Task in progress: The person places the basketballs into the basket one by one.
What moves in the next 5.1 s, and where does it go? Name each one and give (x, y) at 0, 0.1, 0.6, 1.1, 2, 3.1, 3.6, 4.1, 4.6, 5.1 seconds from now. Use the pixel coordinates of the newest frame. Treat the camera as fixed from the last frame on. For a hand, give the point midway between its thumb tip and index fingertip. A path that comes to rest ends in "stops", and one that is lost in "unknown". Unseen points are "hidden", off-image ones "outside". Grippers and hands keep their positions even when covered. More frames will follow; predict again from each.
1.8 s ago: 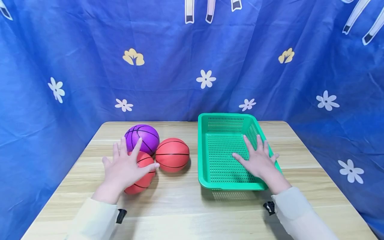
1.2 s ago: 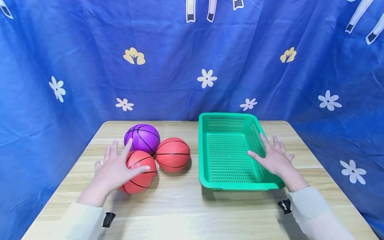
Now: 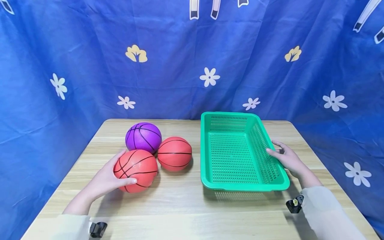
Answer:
red mini basketball: (136, 171) (136, 171) (135, 172) (131, 173) (153, 133) (225, 116) (238, 118) (239, 128) (239, 134) (239, 137)
left hand: (120, 163) (119, 163) (117, 164) (113, 166) (137, 127) (211, 107) (225, 109) (226, 120) (227, 126) (228, 128)

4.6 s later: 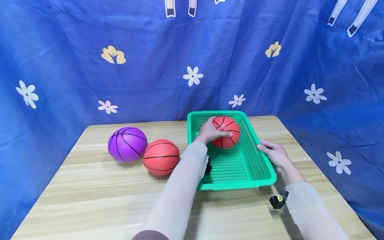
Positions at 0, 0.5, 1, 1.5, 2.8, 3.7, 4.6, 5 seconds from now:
purple mini basketball: (128, 145) (128, 145) (128, 145) (128, 145) (128, 145) (127, 145) (125, 130) (139, 119)
left hand: (214, 125) (214, 127) (207, 117) (197, 116) (116, 122) (111, 138) (108, 123) (123, 111)

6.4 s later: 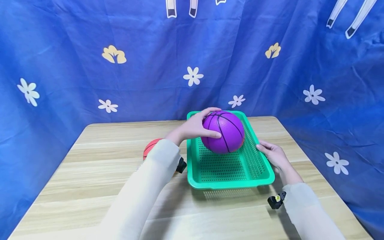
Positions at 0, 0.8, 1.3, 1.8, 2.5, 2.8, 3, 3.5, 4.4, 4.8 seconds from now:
purple mini basketball: (223, 132) (241, 151) (241, 157) (241, 161) (236, 162) stops
left hand: (211, 122) (232, 140) (234, 147) (234, 156) (226, 153) (224, 149) (221, 143) (198, 128) (151, 136) (144, 147)

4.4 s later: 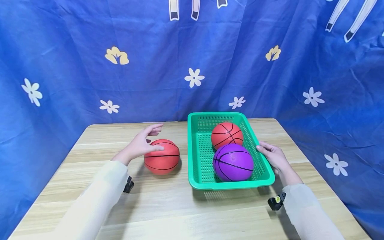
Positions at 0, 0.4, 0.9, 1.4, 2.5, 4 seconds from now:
red mini basketball: (162, 157) (162, 157) (161, 156) (161, 147) (203, 132) (208, 142)
left hand: (153, 136) (146, 147) (145, 151) (145, 141) (189, 125) (197, 139)

